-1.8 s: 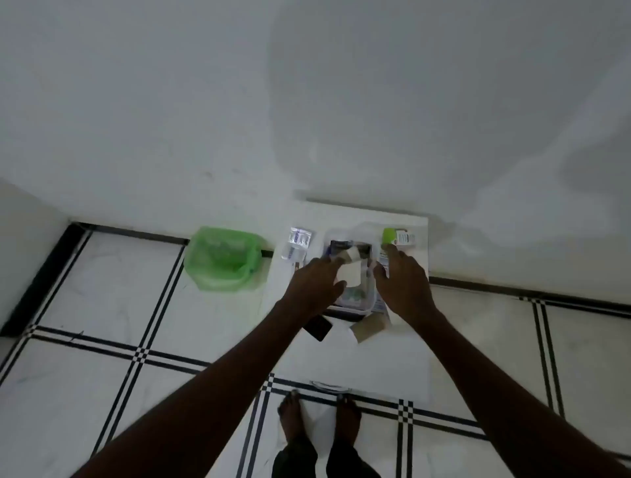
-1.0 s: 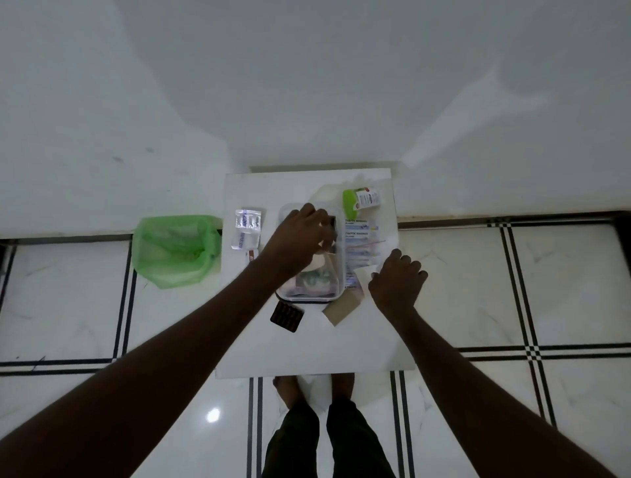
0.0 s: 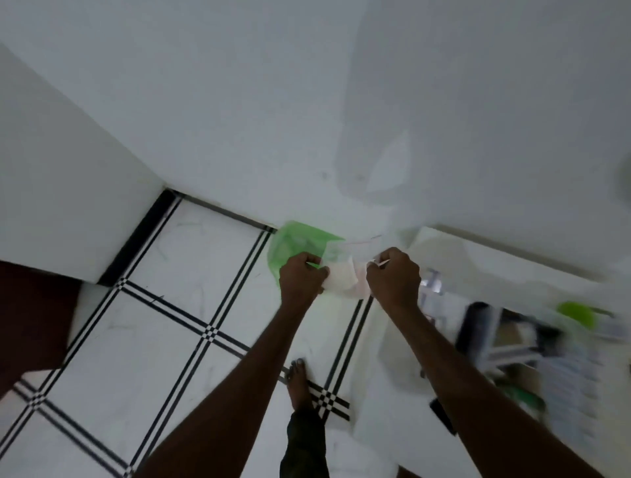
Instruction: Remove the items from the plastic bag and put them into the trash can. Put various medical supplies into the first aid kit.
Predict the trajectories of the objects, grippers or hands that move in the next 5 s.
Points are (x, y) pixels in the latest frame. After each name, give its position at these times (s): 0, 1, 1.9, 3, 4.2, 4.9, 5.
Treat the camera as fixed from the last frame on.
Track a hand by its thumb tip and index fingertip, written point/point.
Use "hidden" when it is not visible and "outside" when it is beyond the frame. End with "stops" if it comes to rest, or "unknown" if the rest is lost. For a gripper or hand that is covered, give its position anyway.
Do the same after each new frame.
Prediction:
white paper piece: (338, 275) (310, 272) stops
clear plastic bag with white wrapper: (360, 259) (304, 241) hidden hidden hidden hidden hidden
beige bandage roll: (528, 441) (528, 441) (528, 441) (513, 364) (481, 356) stops
small jar with green lid: (592, 320) (592, 320) (592, 320) (592, 320) (592, 320) (578, 320) (579, 317)
left hand: (326, 271)/(318, 267) (292, 258)/(293, 262) (528, 370)/(543, 376) (454, 437)/(456, 421) (536, 330)/(533, 325) (494, 314)/(518, 287) (493, 312)/(516, 285)
right hand: (374, 267)/(375, 265) (311, 264)/(311, 266) (602, 413)/(601, 408) (517, 378)/(553, 371) (514, 386)/(517, 361) (593, 351)/(589, 303) (593, 345)/(591, 302)

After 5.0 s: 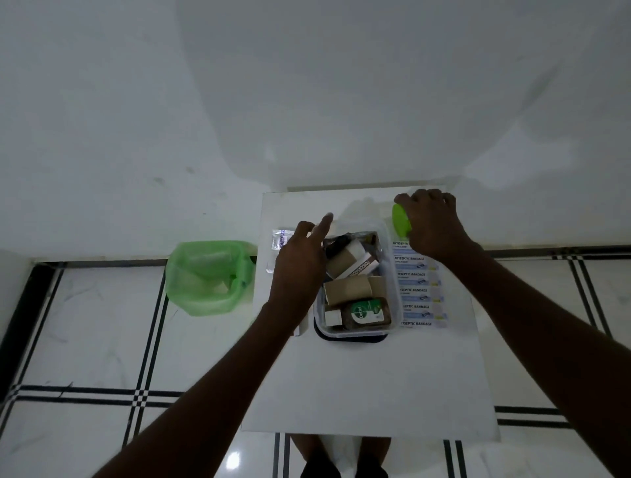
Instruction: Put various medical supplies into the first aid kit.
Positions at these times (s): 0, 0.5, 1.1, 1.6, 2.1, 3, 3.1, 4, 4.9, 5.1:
small jar with green lid: (408, 220) (353, 239) (344, 259) stops
long white and red ointment box: (298, 328) (298, 328) (286, 299) (347, 264) (380, 259) hidden hidden (377, 261) stops
silver foil blister pack: (280, 246) (280, 246) (280, 246) (280, 246) (280, 246) (285, 248) (285, 250) (306, 255) (353, 300) (357, 304)
left hand: (315, 243)/(325, 210) (294, 236)/(300, 220) (306, 317)/(285, 288) (355, 290)/(344, 260) (319, 272)/(329, 243) (279, 259)/(273, 237) (281, 265)/(267, 243) (296, 253)/(297, 265) (356, 298)/(343, 242) (359, 290)/(349, 242)
right hand: (417, 237)/(405, 201) (343, 266)/(340, 214) (346, 282)/(346, 238) (356, 257)/(360, 249) (382, 259)/(393, 246) (336, 269)/(345, 231) (323, 276)/(329, 237) (364, 262)/(365, 231) (375, 280)/(379, 251) (414, 272)/(432, 255)

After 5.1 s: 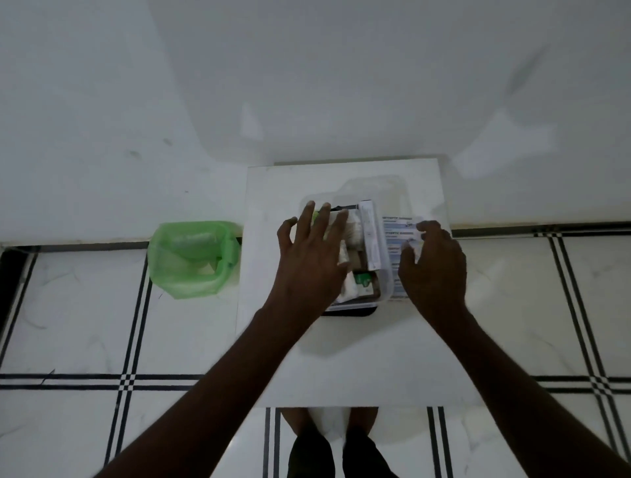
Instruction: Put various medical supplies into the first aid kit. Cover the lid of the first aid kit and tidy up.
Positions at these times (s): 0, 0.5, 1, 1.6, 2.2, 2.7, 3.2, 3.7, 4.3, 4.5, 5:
strip of antiseptic bandages: (399, 251) (399, 251) (408, 265) (333, 254) (312, 259) (302, 248) (302, 248) (302, 248) hidden hidden hidden
black lid with first aid label: (350, 312) (350, 312) (350, 312) (350, 312) (350, 312) (350, 312) (395, 257) (376, 243) (350, 243) stops
clear plastic first aid box: (350, 254) (350, 254) (350, 254) (350, 254) (350, 254) (342, 254) (329, 250) (329, 252) (348, 248) stops
left hand: (348, 264)/(337, 215) (379, 254)/(372, 221) (352, 261)/(350, 229) (299, 241)/(299, 213) (340, 255)/(317, 209) (309, 250)/(295, 224) (285, 251)/(291, 239) (293, 241)/(306, 237) (314, 247)/(310, 224) (309, 251)/(309, 228) (321, 274)/(311, 270)
right hand: (403, 245)/(421, 228) (425, 258)/(430, 253) (403, 265)/(420, 262) (351, 243)/(360, 230) (338, 257)/(352, 213) (408, 244)/(406, 233) (412, 247)/(414, 246) (323, 245)/(331, 225) (376, 236)/(385, 224) (378, 237)/(389, 222) (374, 268)/(381, 275)

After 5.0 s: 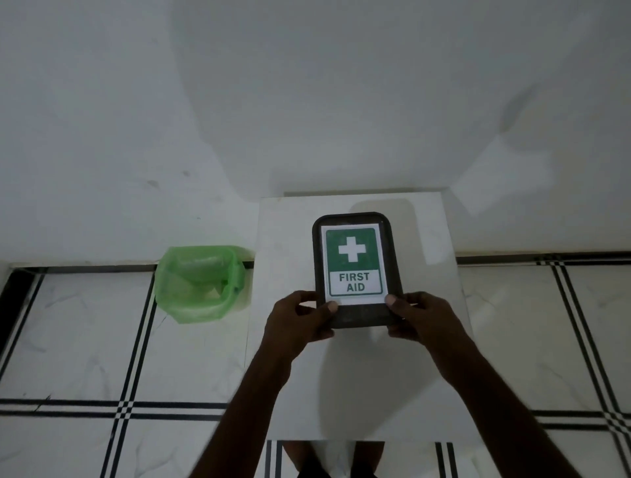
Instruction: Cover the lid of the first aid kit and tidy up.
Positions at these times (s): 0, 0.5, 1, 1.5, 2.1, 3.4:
left hand: (333, 303)/(323, 298) (337, 272)/(318, 266) (323, 210)/(336, 227) (321, 212)/(330, 220) (329, 254)/(324, 241) (343, 233)/(325, 202)
right hand: (386, 298)/(392, 305) (382, 262)/(392, 272) (370, 204)/(364, 224) (377, 205)/(368, 227) (378, 261)/(378, 262) (359, 228)/(362, 199)

